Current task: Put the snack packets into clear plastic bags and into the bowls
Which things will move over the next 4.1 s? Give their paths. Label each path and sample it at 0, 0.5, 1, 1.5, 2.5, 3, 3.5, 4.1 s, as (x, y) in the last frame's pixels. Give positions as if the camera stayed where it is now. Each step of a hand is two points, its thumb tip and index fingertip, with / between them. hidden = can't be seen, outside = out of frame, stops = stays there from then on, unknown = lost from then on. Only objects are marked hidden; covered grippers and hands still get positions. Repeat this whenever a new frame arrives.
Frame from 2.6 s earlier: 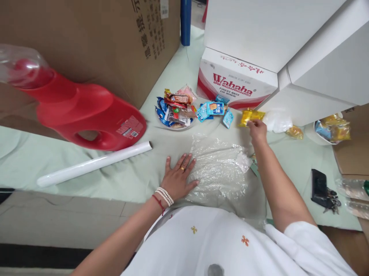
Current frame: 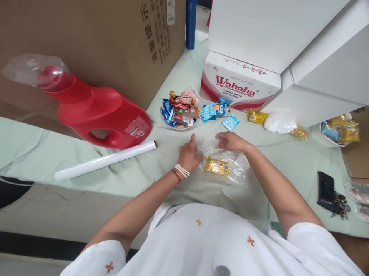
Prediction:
yellow snack packet: (217, 166) (212, 165) (219, 166) (219, 169) (310, 150) (303, 141) stops
clear plastic wrap sheet: (222, 162) (210, 164) (228, 174) (226, 174) (311, 150) (303, 141) stops
small clear plastic bag: (241, 161) (241, 161) (241, 161) (241, 161) (241, 161) (241, 161) (229, 172) (228, 165)
left hand: (201, 154)/(194, 135) (191, 157)/(197, 155) (216, 165)/(220, 163) (216, 165)/(210, 157) (184, 181)/(187, 176) (180, 189)/(182, 185) (227, 172)/(222, 169) (229, 173)/(220, 172)
right hand: (216, 147)/(214, 139) (215, 178)/(206, 176) (237, 172)/(234, 167) (234, 178)/(235, 174) (306, 151)/(310, 149) (265, 151)/(263, 149) (238, 174)/(232, 173) (248, 181)/(245, 177)

